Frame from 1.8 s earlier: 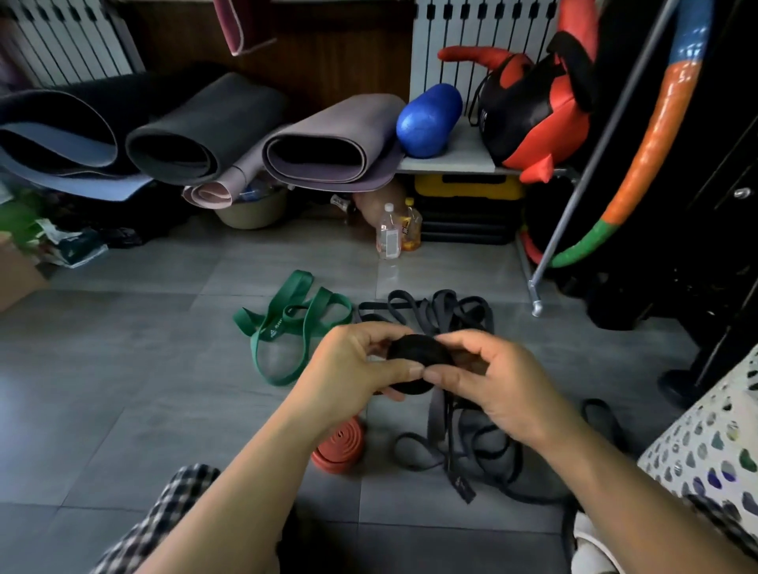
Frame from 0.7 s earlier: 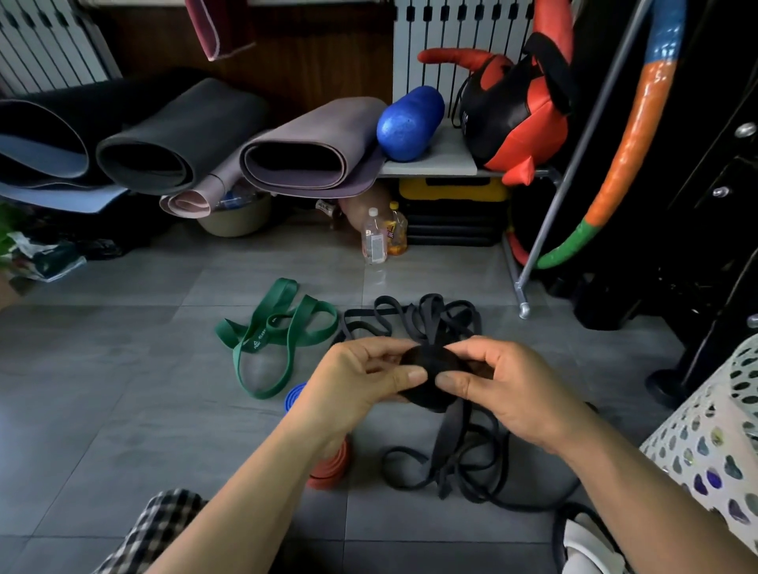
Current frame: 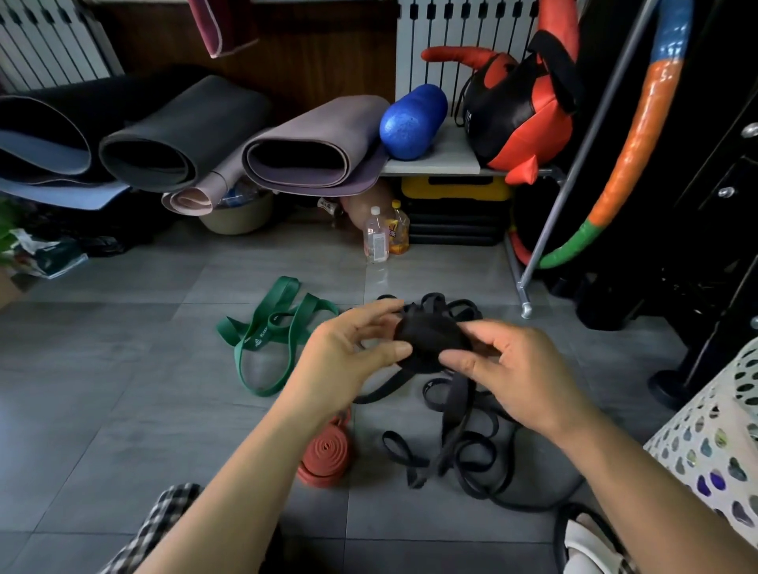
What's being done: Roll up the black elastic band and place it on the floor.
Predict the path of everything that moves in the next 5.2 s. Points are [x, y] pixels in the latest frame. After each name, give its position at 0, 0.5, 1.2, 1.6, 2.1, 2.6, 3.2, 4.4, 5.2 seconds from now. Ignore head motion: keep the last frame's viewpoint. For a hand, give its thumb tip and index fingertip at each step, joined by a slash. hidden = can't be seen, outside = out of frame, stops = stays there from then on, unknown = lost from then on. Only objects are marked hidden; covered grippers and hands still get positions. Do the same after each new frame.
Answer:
black elastic band: [430, 340] [424, 322] [422, 320] [426, 335] [419, 377] [346, 305] [286, 305] [381, 375] [422, 350]
left hand: [409, 349]/[413, 305] [413, 333]/[422, 311] [404, 327]/[407, 306] [417, 337]/[414, 306] [435, 357]/[453, 334] [331, 287]/[335, 267] [267, 284]/[274, 272] [383, 359]/[393, 335] [412, 343]/[412, 317]
right hand: [434, 352]/[429, 335] [440, 345]/[437, 316] [444, 330]/[437, 304] [446, 344]/[438, 310] [422, 371]/[413, 341] [437, 390]/[426, 380] [462, 365]/[468, 374] [403, 385]/[392, 328] [434, 349]/[430, 331]

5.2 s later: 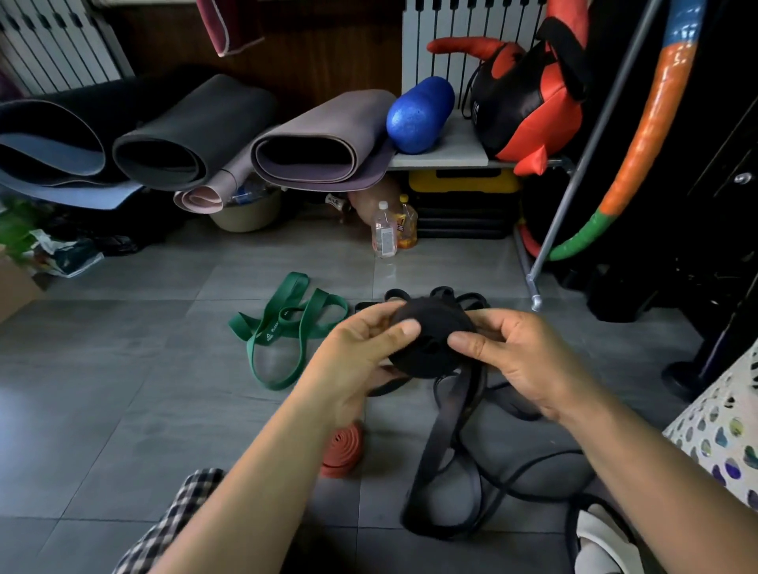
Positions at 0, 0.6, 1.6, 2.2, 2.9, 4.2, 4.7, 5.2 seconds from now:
black elastic band: [431, 337] [425, 319] [421, 318] [422, 316] [433, 328] [431, 330] [427, 375] [412, 394]
left hand: [421, 330]/[421, 306] [398, 319]/[406, 307] [397, 322]/[402, 315] [401, 310]/[398, 290] [407, 320]/[408, 299] [405, 339]/[408, 329] [426, 326]/[437, 314] [434, 352]/[437, 335]
right hand: [444, 336]/[439, 318] [453, 329]/[441, 308] [448, 319]/[445, 305] [446, 330]/[442, 307] [459, 333]/[455, 309] [461, 335]/[449, 326] [445, 355]/[439, 338] [432, 370]/[427, 359]

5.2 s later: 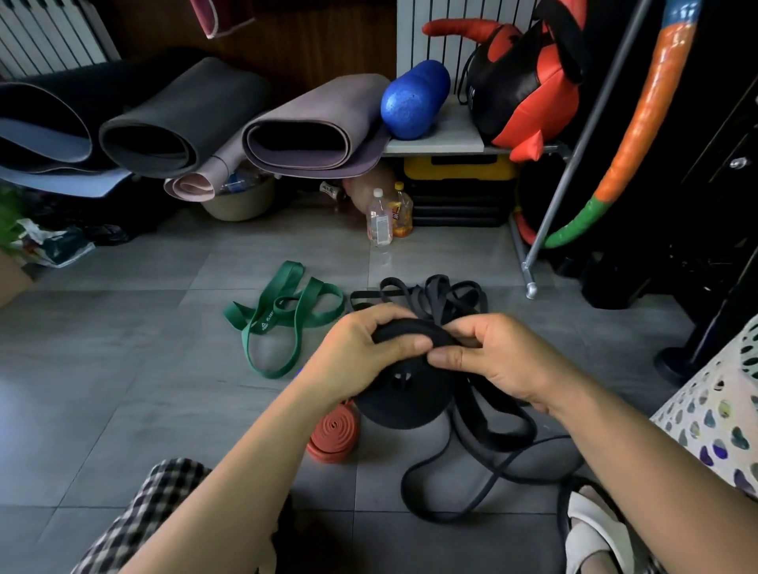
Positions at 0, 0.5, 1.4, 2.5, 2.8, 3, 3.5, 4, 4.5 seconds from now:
black elastic band: [405, 379] [364, 319] [397, 364] [407, 329] [408, 384] [394, 383] [333, 506] [306, 499] [308, 485]
left hand: [427, 336]/[430, 319] [348, 264]/[353, 263] [417, 327]/[416, 319] [382, 293]/[390, 300] [411, 331]/[413, 326] [377, 334]/[380, 335] [303, 487]/[311, 490] [270, 507]/[271, 513] [280, 501]/[281, 503]
right hand: [425, 355]/[420, 344] [458, 368]/[462, 355] [440, 339]/[423, 310] [434, 318]/[430, 323] [420, 341]/[411, 343] [430, 329]/[403, 331] [374, 459]/[369, 467] [327, 492]/[336, 475] [327, 481]/[337, 465]

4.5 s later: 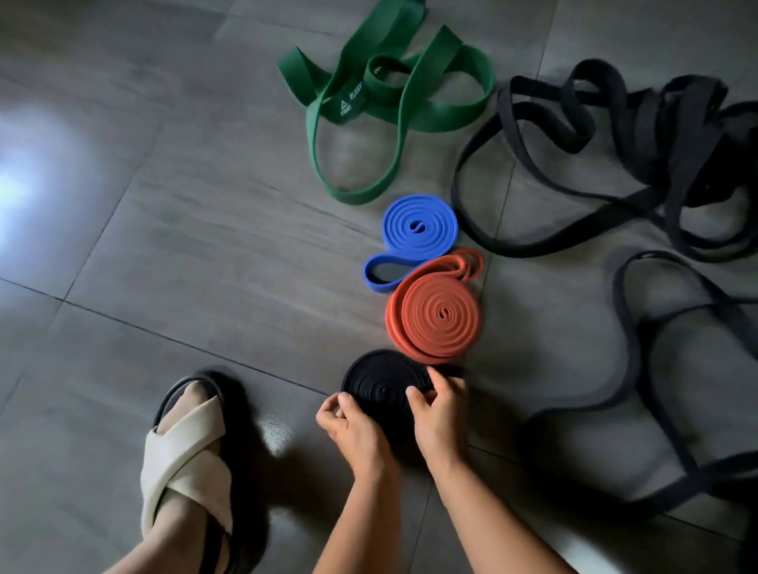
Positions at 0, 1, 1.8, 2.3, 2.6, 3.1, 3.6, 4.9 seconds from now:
black elastic band: [651, 402] [658, 446] outside outside outside outside outside outside
left hand: [341, 394]/[342, 395] [488, 464]/[485, 400] unknown
right hand: [411, 386]/[428, 364] [556, 510]/[541, 486] unknown

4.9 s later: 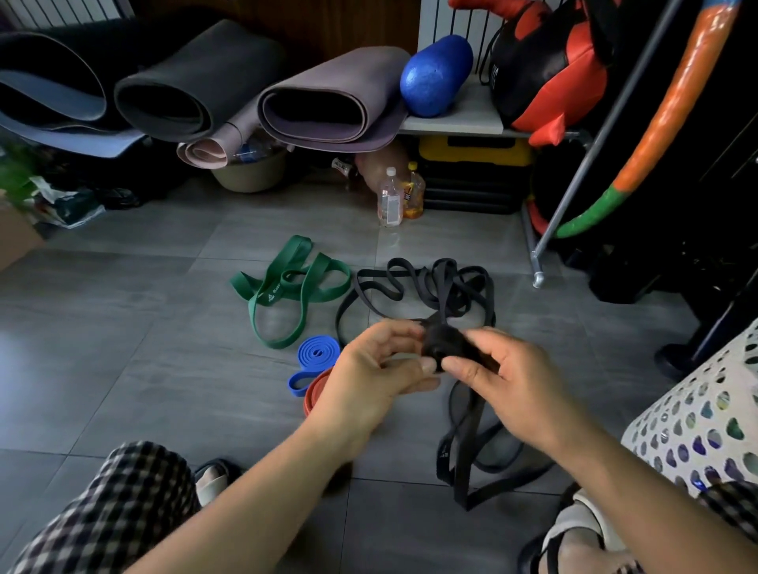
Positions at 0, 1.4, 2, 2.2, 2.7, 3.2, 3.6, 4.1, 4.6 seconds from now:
black elastic band: [445, 346] [430, 326] [427, 322] [433, 316] [433, 344] [428, 335] [429, 327] [435, 359] [430, 315]
left hand: [437, 368]/[436, 332] [417, 340]/[418, 321] [413, 343]/[407, 307] [418, 337]/[418, 311] [423, 354]/[436, 323] [416, 343]/[415, 308] [405, 331]/[411, 299] [416, 367]/[429, 329] [404, 330]/[411, 309]
right hand: [435, 356]/[426, 341] [432, 347]/[428, 321] [446, 344]/[437, 310] [447, 337]/[443, 306] [430, 356]/[425, 319] [433, 352]/[429, 328] [441, 344]/[435, 312] [440, 371]/[429, 341] [446, 338]/[439, 306]

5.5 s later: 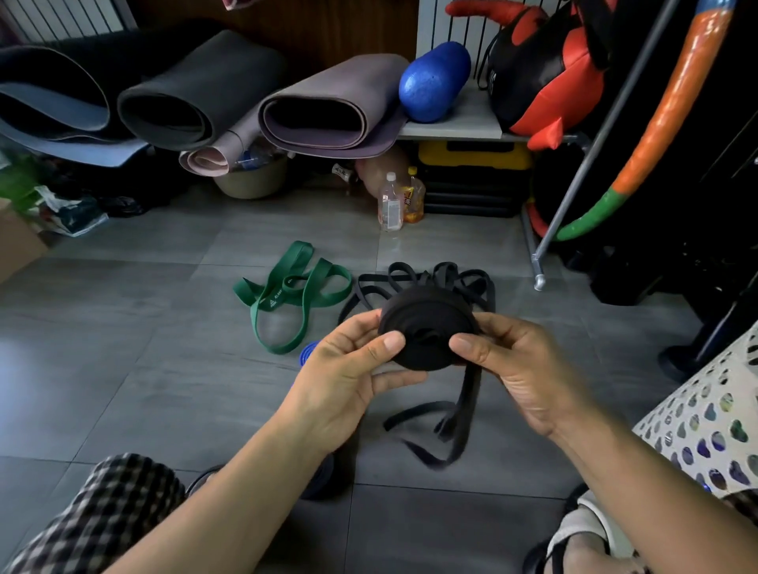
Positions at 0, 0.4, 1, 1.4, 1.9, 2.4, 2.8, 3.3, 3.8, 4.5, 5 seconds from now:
black elastic band: [428, 328] [425, 372] [422, 358] [410, 331] [412, 379] [400, 319] [405, 393] [394, 320] [398, 376] [408, 331] [415, 354]
left hand: [402, 341]/[409, 318] [401, 374]/[409, 344] [397, 367]/[407, 313] [386, 339]/[389, 303] [397, 378]/[412, 344] [373, 329]/[385, 311] [393, 384]/[406, 353] [370, 320]/[376, 304] [385, 368]/[391, 324] [387, 339]/[391, 333] [382, 349]/[389, 333]
right hand: [453, 345]/[439, 323] [430, 377]/[421, 340] [433, 368]/[417, 346] [441, 355]/[429, 327] [421, 380]/[408, 352] [434, 335]/[424, 309] [415, 387]/[403, 374] [421, 345]/[418, 329] [420, 377]/[414, 368] [440, 327]/[428, 320] [441, 326]/[435, 307]

